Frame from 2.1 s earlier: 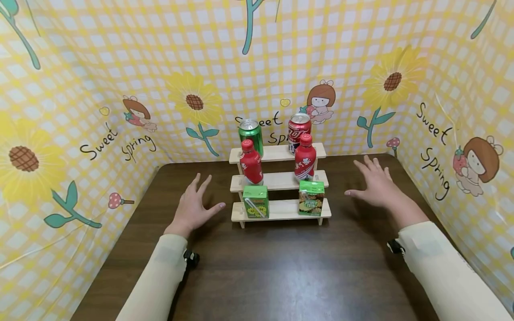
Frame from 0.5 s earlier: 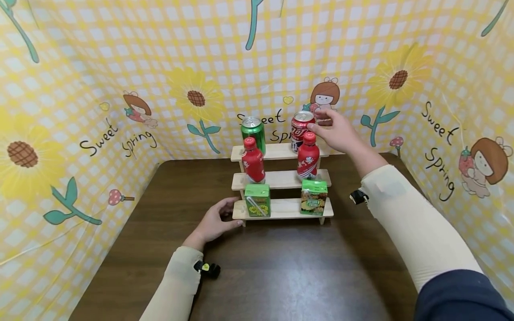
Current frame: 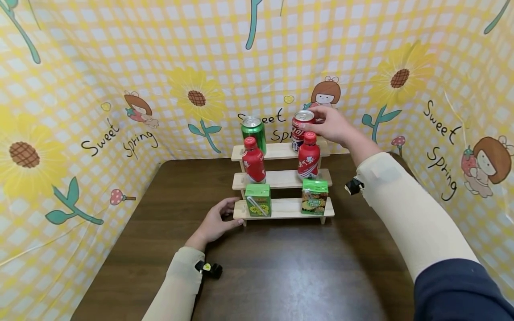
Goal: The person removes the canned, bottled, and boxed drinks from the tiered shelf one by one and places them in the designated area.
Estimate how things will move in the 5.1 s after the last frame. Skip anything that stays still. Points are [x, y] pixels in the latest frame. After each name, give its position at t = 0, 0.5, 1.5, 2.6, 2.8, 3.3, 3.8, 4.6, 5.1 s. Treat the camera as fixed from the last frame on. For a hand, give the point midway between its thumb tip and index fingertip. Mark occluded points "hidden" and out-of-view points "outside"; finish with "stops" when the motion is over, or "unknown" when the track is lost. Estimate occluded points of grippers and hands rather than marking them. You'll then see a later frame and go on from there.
red cola can: [303, 129] [304, 129] [311, 126] [330, 131] [337, 135] [349, 139] [357, 148] [360, 161] [361, 168]
right hand: [293, 119] [293, 122] [300, 119] [321, 121] [328, 122] [341, 126] [350, 135] [353, 150] [353, 157]

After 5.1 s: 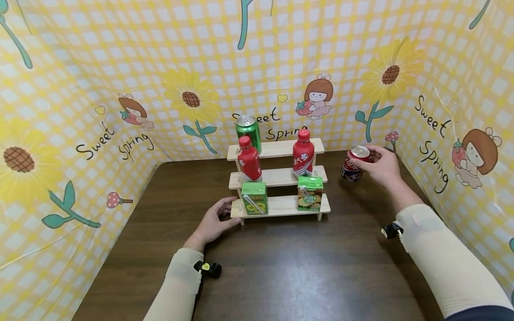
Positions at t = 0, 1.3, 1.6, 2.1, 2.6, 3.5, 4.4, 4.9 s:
red cola can: [355, 164] [356, 172] [357, 173] [357, 173] [356, 174] stops
right hand: [347, 154] [348, 163] [349, 164] [348, 165] [349, 165] [349, 164] [349, 153] [348, 144]

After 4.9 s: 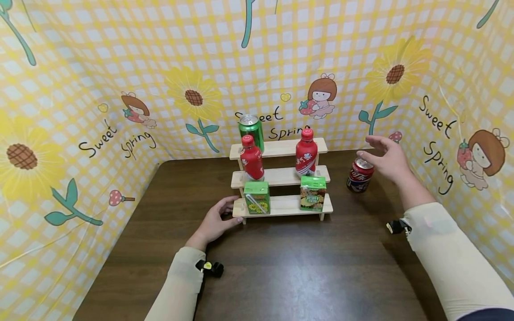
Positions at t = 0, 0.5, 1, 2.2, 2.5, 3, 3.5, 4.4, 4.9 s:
right hand: [352, 144] [345, 137] [332, 132] [300, 122] [290, 121] [278, 118] [266, 115] [248, 118] [241, 124]

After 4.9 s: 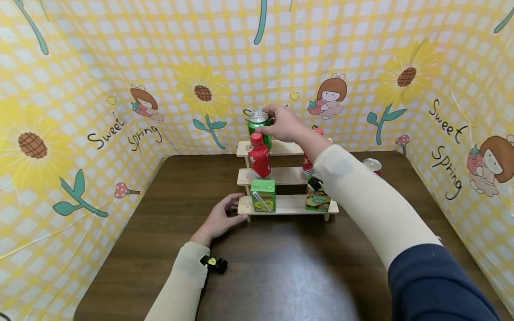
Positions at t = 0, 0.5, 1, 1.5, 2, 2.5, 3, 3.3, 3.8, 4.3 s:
green soda can: [259, 128] [259, 128] [262, 128] [268, 116] [283, 105] [305, 95] [332, 93] [345, 99] [364, 113] [377, 130]
right hand: [251, 121] [251, 123] [252, 122] [257, 108] [272, 95] [297, 85] [324, 84] [337, 90] [355, 103] [369, 121]

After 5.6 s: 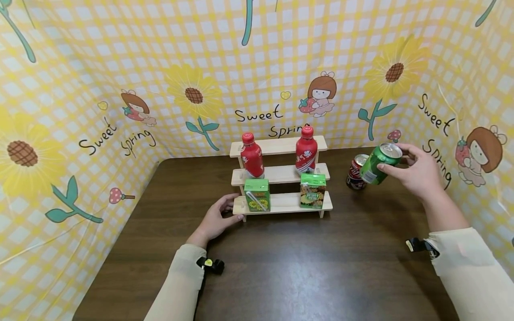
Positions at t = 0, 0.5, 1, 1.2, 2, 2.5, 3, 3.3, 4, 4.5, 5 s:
green soda can: [381, 165] [380, 176] [381, 181] [381, 182] [378, 185] stops
right hand: [374, 156] [372, 168] [371, 174] [371, 175] [369, 177] [369, 177] [370, 177] [371, 174] [368, 156] [353, 150] [339, 145]

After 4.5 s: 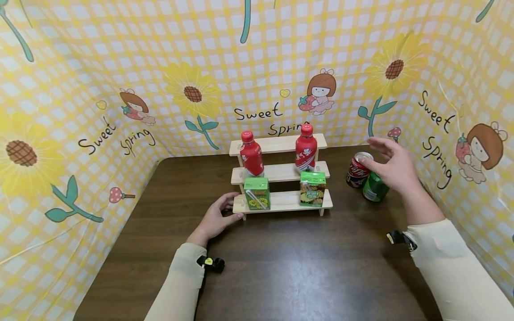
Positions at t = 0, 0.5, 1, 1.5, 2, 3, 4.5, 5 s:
red drink bottle: [305, 149] [305, 149] [305, 149] [305, 149] [306, 149] [306, 148] [323, 145] [335, 147]
right hand: [353, 148] [338, 143] [321, 140] [305, 142] [299, 143] [296, 144] [315, 137] [328, 139]

